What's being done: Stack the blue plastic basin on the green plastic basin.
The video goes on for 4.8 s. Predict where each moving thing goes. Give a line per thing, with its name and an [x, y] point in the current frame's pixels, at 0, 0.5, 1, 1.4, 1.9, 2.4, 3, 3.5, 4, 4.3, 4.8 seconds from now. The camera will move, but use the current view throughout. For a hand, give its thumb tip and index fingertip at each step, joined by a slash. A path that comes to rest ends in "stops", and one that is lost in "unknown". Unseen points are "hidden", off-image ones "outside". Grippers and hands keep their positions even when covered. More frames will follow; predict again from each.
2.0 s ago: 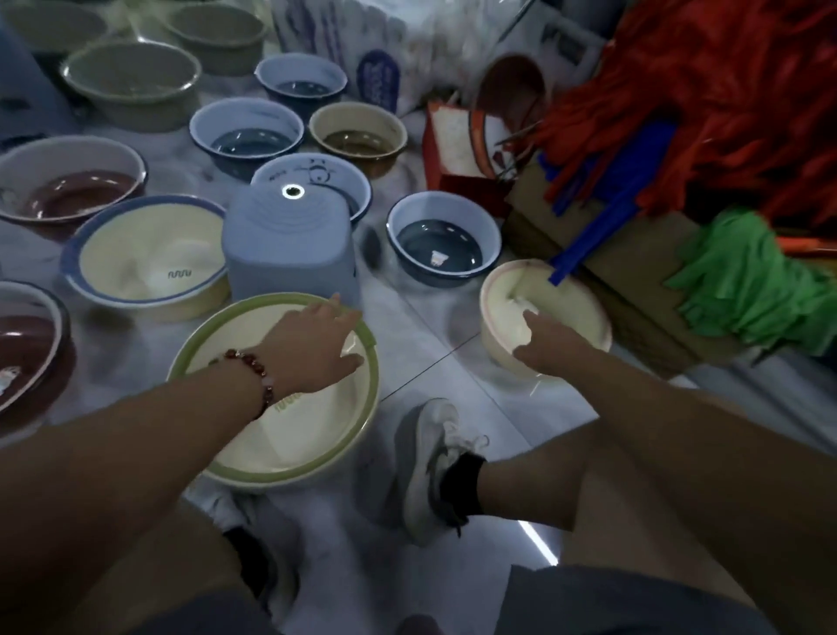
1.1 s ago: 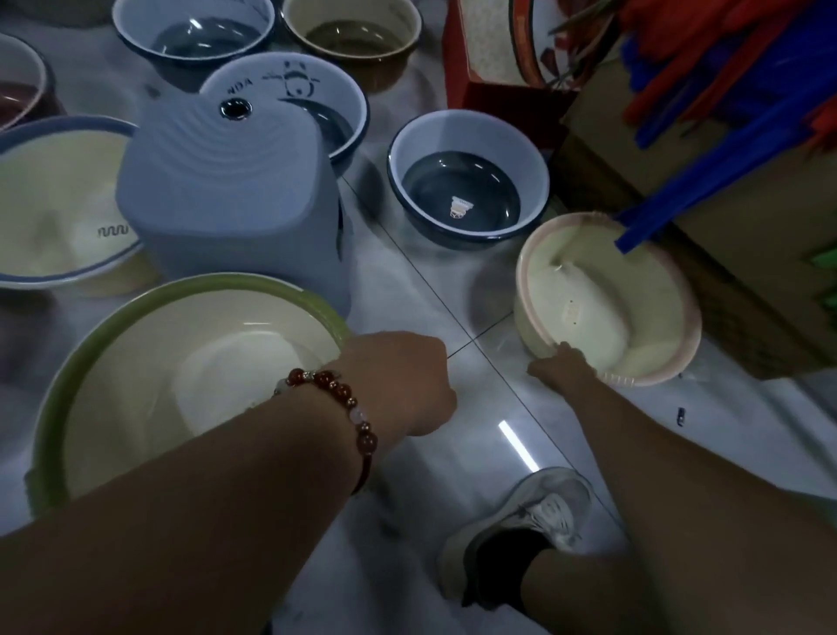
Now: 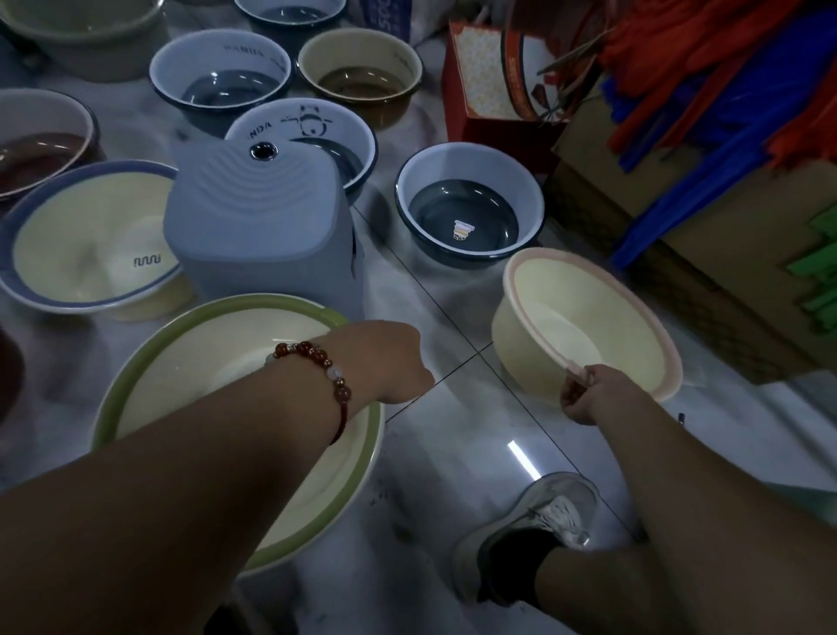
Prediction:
cream basin with pink rim: [586, 327] [541, 259] [301, 291] [236, 324] [259, 365] [274, 405] [294, 425] [342, 446] [331, 444] [343, 429] [343, 429]
left hand: [428, 368]/[411, 346] [339, 357]/[328, 331] [129, 306]/[133, 327] [34, 381]/[40, 399] [57, 411]/[49, 414] [89, 466]/[84, 480] [110, 474]/[85, 483] [181, 505]/[158, 502] [149, 499]/[139, 487] [169, 466]/[155, 401] outside
right hand: [575, 373]/[569, 373] [617, 304]/[620, 311] [428, 293]/[436, 287] [363, 300]/[371, 291] [367, 316]/[377, 311] [375, 368]/[379, 349] [393, 390]/[398, 361] [420, 405]/[436, 382] [417, 391]/[410, 358] [346, 399]/[349, 340] [132, 353]/[128, 291]

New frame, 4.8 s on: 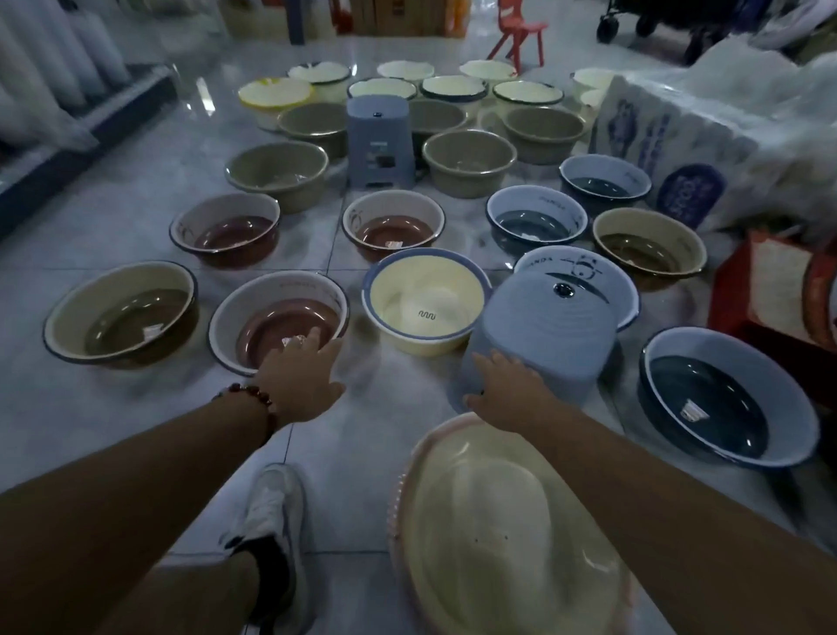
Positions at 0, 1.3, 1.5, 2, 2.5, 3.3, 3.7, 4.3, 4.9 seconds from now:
cream basin with blue rim: [426, 300] [405, 311] [403, 310] [397, 252] [470, 328] [529, 483] [508, 538] [473, 588] [468, 518]
left hand: [344, 384]/[338, 336] [325, 391]/[321, 373] [325, 392]/[323, 372] [320, 384]/[322, 353] [353, 352]/[360, 365] [401, 460]/[405, 443] [395, 501]/[394, 504] [361, 550]/[350, 540] [489, 381]/[477, 335]
right hand: [466, 396]/[475, 355] [426, 338]/[432, 348] [422, 331]/[419, 336] [434, 290]/[433, 291] [563, 376]/[570, 375] [658, 457]/[661, 453] [636, 546]/[643, 548] [604, 624]/[618, 620] [531, 382]/[543, 362]

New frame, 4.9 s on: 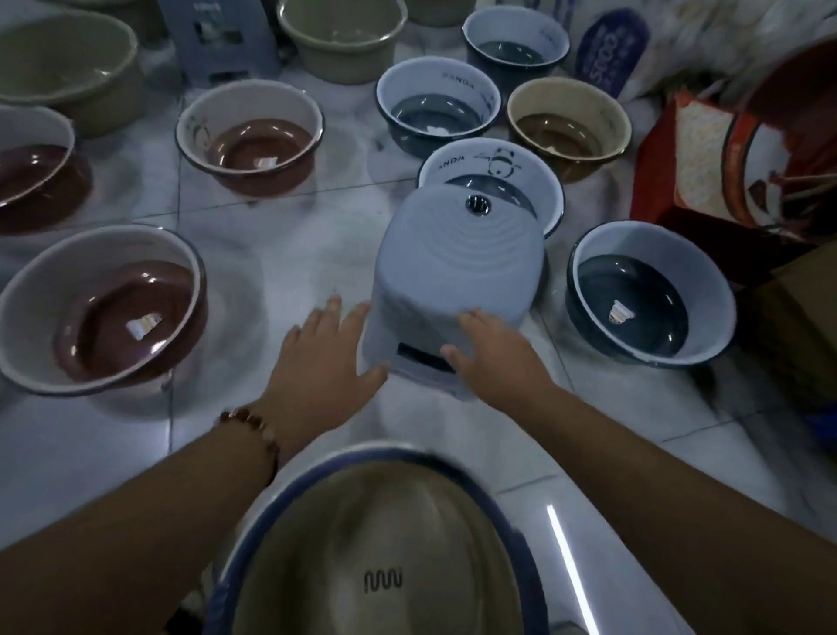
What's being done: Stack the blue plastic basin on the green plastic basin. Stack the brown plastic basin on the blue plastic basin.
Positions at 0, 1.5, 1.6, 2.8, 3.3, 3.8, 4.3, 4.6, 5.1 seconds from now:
blue panda basin: [650, 293] [650, 293] [650, 293] [633, 258] [601, 122] [546, 107] [492, 186] [488, 202] [483, 219]
left hand: [387, 360]/[363, 297] [539, 107]/[549, 95] [549, 102]/[564, 88] [561, 101]/[564, 107] outside/[578, 61] [485, 51]/[486, 54] [446, 99]/[447, 97] [424, 137]/[434, 139] [451, 136]/[467, 127]
right hand: [444, 346]/[457, 313] [563, 148]/[582, 143] [566, 152]/[585, 149] [623, 207]/[626, 217] [596, 79]/[603, 75] [548, 2]/[551, 37] [570, 151]/[574, 165] [568, 154]/[569, 167] [555, 168]/[563, 186]

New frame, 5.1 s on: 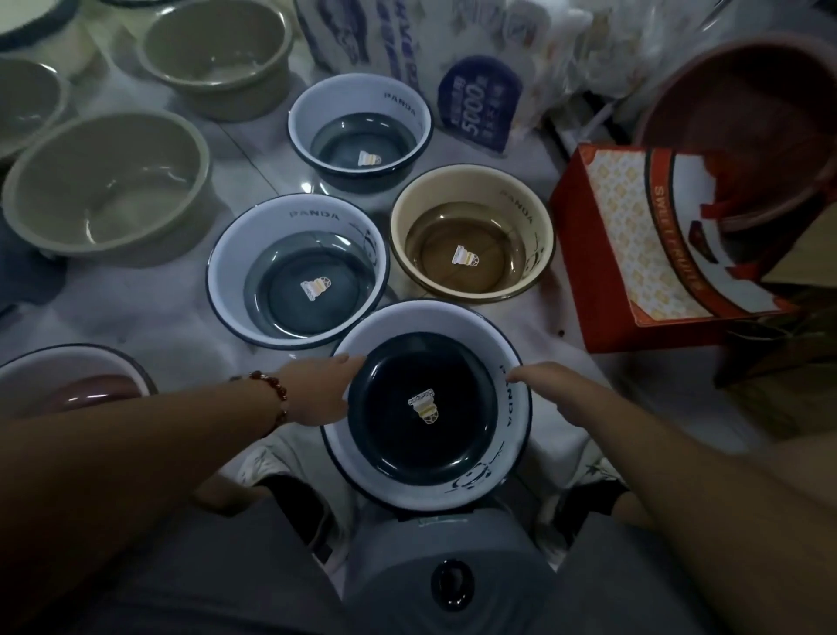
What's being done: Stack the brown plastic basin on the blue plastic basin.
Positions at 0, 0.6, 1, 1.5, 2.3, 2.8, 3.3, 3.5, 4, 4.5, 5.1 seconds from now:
brown panda basin: [471, 232] [471, 232] [471, 232] [466, 217] [464, 200] [425, 273] [420, 390] [428, 399] [424, 400] [426, 397] [440, 400]
left hand: [351, 402]/[364, 355] [423, 288]/[432, 222] [436, 251]/[444, 195] [411, 247]/[412, 206] [323, 260]/[325, 261] [310, 310]/[314, 312] [324, 408]/[318, 412] [339, 426]/[330, 414] [335, 418]/[326, 406] [368, 347]/[357, 322] [262, 313]/[239, 265]
right hand: [507, 375]/[521, 374] [483, 282]/[498, 235] [494, 297]/[510, 271] [491, 257]/[492, 273] [556, 225]/[551, 223] [536, 286]/[542, 293] [522, 374]/[525, 366] [521, 379]/[529, 365] [496, 381]/[528, 363] [471, 348]/[476, 317] [329, 297]/[331, 253]

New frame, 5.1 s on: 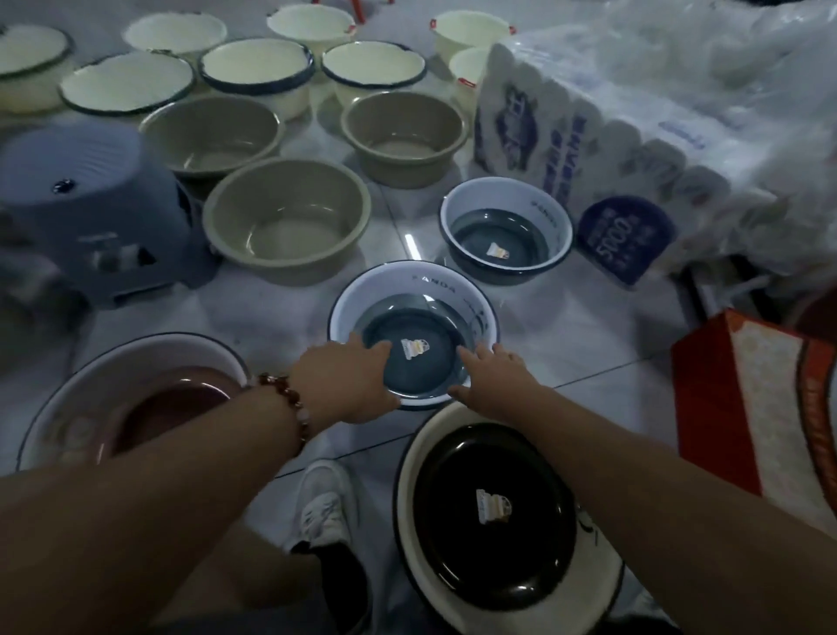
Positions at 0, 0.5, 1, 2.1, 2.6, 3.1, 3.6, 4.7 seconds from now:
blue panda basin: [413, 333] [417, 334] [401, 317] [556, 394] [506, 498] [481, 474] [470, 475] [477, 472]
left hand: [400, 393]/[389, 337] [387, 330]/[377, 310] [375, 330]/[364, 309] [443, 370]/[426, 382] [411, 469]/[391, 479] [404, 463]/[386, 462] [397, 444]/[373, 441] [477, 303]/[462, 275]
right hand: [448, 386]/[460, 342] [447, 371]/[495, 351] [447, 335]/[453, 341] [699, 440]/[682, 442] [643, 565]/[643, 566] [593, 533]/[598, 533] [587, 484]/[589, 444] [544, 322]/[558, 281]

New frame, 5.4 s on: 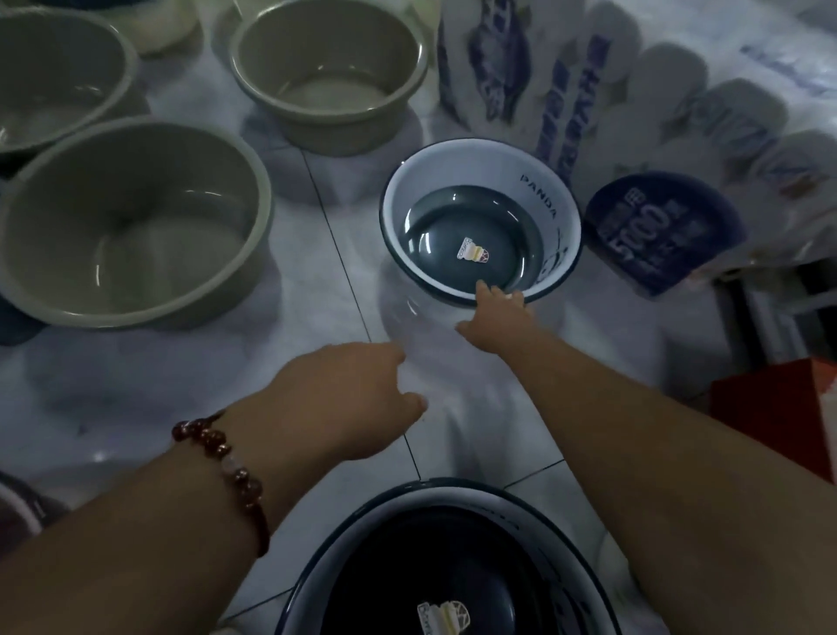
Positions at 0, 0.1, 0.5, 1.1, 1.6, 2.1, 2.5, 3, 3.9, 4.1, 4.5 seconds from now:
blue panda basin: [480, 223] [480, 223] [484, 254] [485, 273] [553, 264] [517, 395] [450, 609] outside [328, 559] [231, 522] [232, 488]
left hand: [430, 387]/[409, 344] [427, 385]/[408, 342] [434, 407]/[411, 373] [429, 418]/[400, 367] [354, 499]/[324, 418] outside/[252, 553] outside outside outside/[153, 632] outside/[69, 627] [114, 621]/[59, 610]
right hand: [461, 322]/[483, 286] [460, 311]/[483, 303] [505, 332]/[581, 327] [532, 319]/[535, 315] [704, 364]/[708, 346] outside/[803, 528] outside outside [461, 584]/[456, 562] [364, 529]/[354, 493] [357, 479]/[370, 411]

